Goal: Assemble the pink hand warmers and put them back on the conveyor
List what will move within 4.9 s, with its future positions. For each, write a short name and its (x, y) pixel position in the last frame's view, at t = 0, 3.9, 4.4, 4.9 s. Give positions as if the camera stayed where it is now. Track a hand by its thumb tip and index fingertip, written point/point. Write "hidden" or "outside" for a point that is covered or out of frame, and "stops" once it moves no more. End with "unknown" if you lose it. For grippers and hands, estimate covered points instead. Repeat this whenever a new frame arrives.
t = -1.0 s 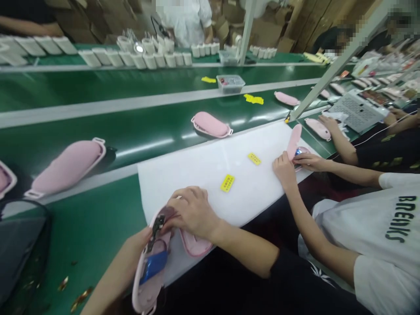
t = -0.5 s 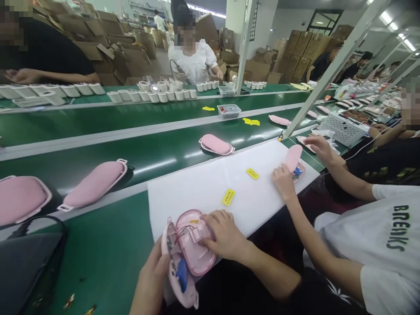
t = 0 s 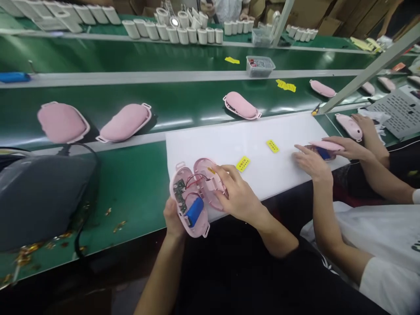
pink hand warmer: (197, 196) (198, 270) (151, 256) (207, 193)
left hand: (169, 197)/(187, 192) outside/(204, 270) unknown
right hand: (218, 189)/(208, 167) (201, 185)/(188, 203) (190, 203)/(184, 208) (217, 194)/(210, 189)

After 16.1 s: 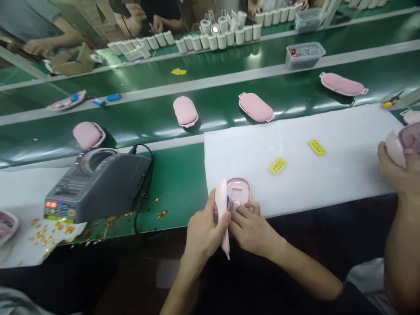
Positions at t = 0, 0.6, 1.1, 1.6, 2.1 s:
pink hand warmer: (229, 207) (234, 209) (234, 208) (241, 200) (238, 204)
left hand: (225, 208)/(213, 190) (231, 208)/(214, 190) (235, 208)/(221, 189) (245, 204)/(230, 184) (242, 203)/(226, 187)
right hand: (231, 222)/(226, 225) (235, 221)/(227, 226) (229, 222)/(230, 226) (238, 218)/(240, 220) (249, 216)/(241, 221)

